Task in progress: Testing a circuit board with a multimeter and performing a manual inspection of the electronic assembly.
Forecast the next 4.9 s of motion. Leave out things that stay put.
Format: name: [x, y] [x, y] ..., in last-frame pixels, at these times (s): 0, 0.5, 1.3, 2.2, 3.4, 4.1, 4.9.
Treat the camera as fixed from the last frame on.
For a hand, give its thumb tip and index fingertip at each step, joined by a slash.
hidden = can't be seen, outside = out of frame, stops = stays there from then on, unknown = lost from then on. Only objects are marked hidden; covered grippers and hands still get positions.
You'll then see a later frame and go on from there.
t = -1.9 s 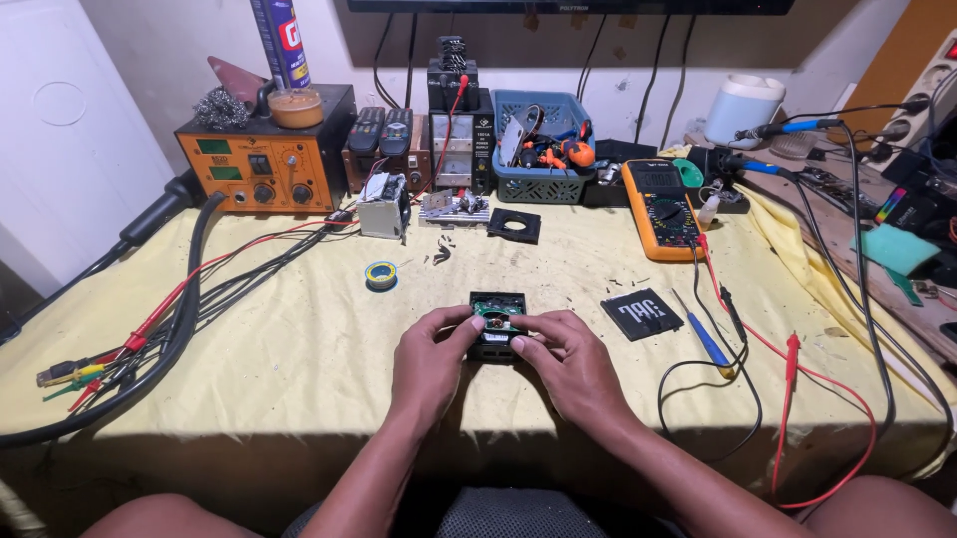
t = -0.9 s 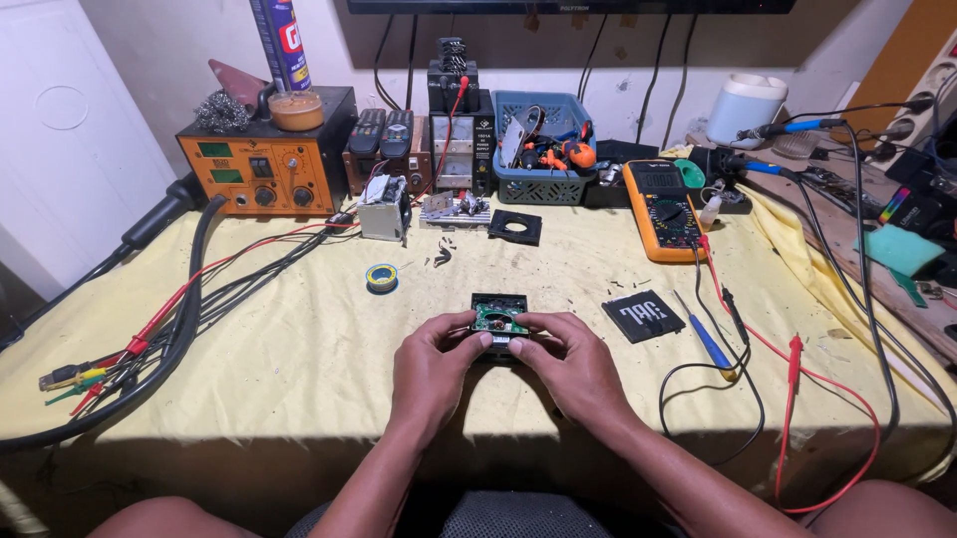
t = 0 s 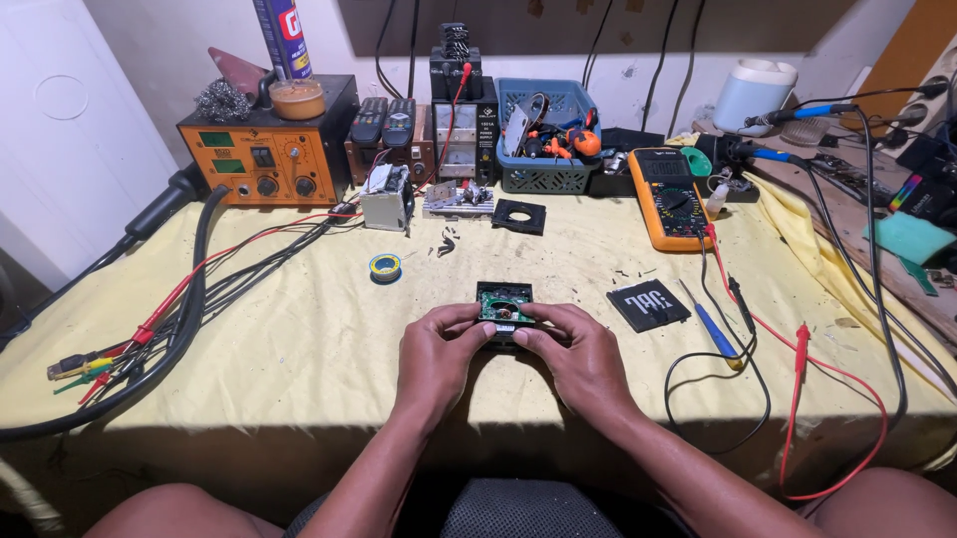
open black speaker case with green circuit board: [504, 315] [505, 314] [497, 309] [505, 323] [519, 330] [516, 327] [526, 324]
left hand: [495, 330]/[479, 308] [493, 328]/[476, 302] [469, 307]/[473, 296] [489, 292]/[498, 281] [490, 281]/[498, 299] [485, 280]/[505, 283] [500, 274]/[508, 296]
right hand: [516, 332]/[522, 303] [518, 332]/[530, 301] [515, 342]/[514, 316] [546, 314]/[539, 301] [543, 314]/[538, 303] [543, 309]/[539, 298] [560, 311]/[550, 294]

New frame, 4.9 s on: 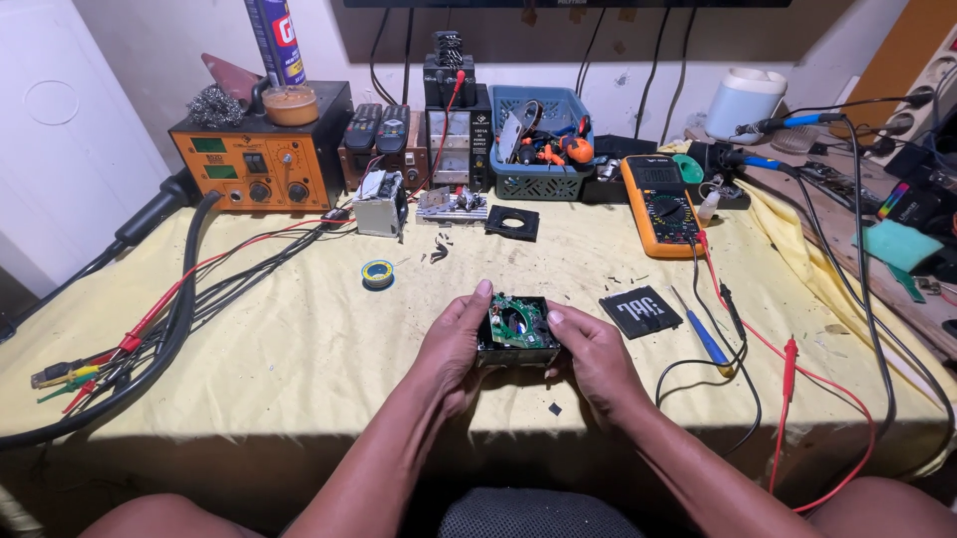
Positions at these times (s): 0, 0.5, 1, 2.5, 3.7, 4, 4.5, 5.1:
left hand: [491, 279]/[499, 302] [482, 286]/[497, 293] [479, 290]/[494, 292] [489, 314]/[502, 302] [507, 344]/[505, 309] [504, 345]/[502, 305] [503, 336]/[504, 306] [479, 342]/[470, 303]

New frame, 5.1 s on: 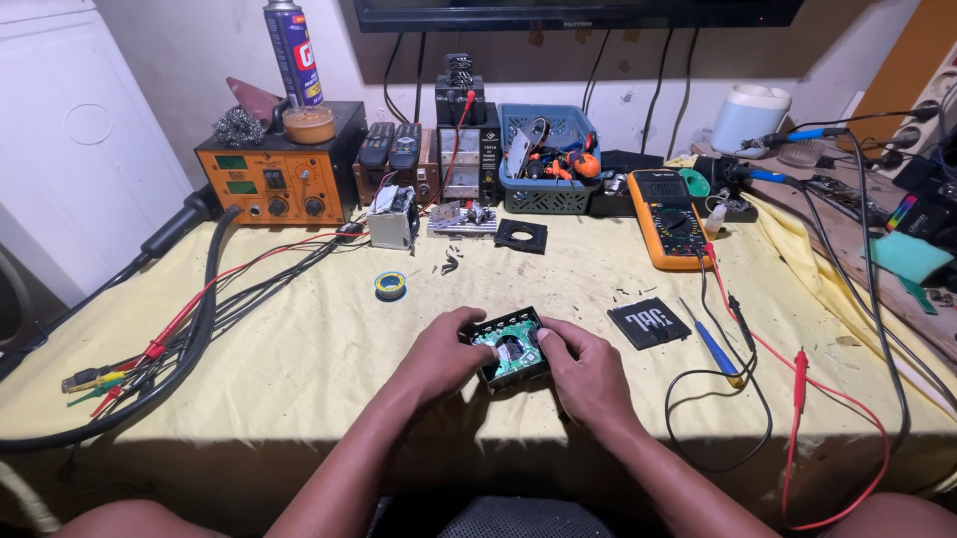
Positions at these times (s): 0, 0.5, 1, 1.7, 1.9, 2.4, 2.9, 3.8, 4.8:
left hand: [489, 354]/[479, 316] [494, 351]/[518, 348] [495, 334]/[520, 339] [519, 347]/[533, 341] [516, 351]/[525, 341] [518, 352]/[526, 339] [519, 337]/[522, 331] [530, 341]/[532, 339] [530, 347]/[541, 328]
right hand: [546, 331]/[535, 319] [543, 325]/[533, 320] [540, 322]/[531, 318] [554, 324]/[539, 339] [556, 325]/[541, 342] [559, 322]/[543, 339] [549, 332]/[540, 321] [536, 343]/[535, 339] [538, 345]/[535, 343]

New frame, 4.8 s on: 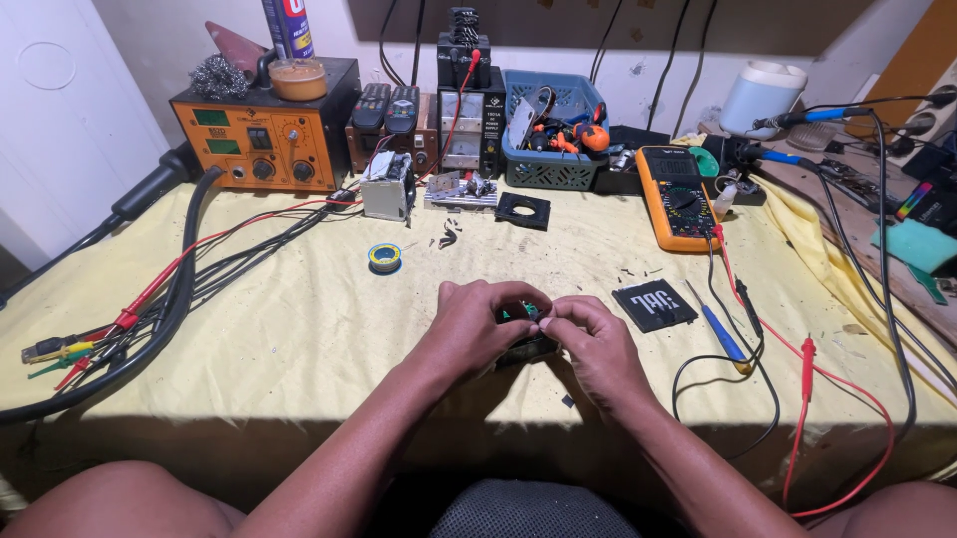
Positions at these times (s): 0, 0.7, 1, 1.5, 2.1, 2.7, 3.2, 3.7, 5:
left hand: [535, 326]/[548, 306] [535, 317]/[533, 317] [529, 315]/[528, 318] [527, 313]/[527, 320] [531, 320]/[525, 331] [534, 326]/[528, 330] [534, 321]/[526, 336] [534, 324]/[525, 331] [537, 323]/[524, 325]

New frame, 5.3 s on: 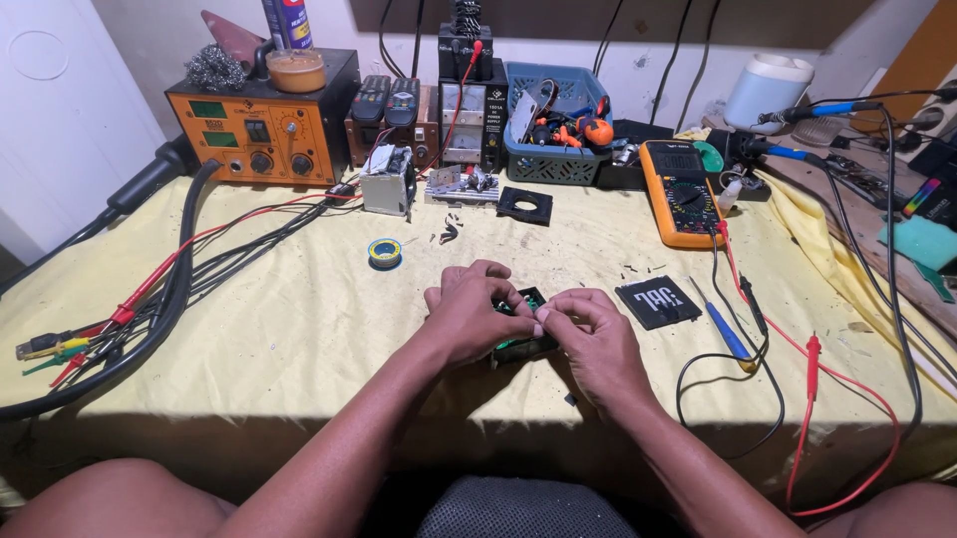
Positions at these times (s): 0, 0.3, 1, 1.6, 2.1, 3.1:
left hand: [536, 328]/[526, 325] [536, 325]/[529, 326] [526, 318]/[526, 320] [530, 321]/[528, 323] [523, 315]/[523, 315] [516, 317]/[513, 331]
right hand: [542, 314]/[538, 316] [545, 317]/[544, 320] [543, 315]/[541, 318] [542, 316]/[540, 317] [542, 316]/[538, 319] [565, 306]/[550, 299]

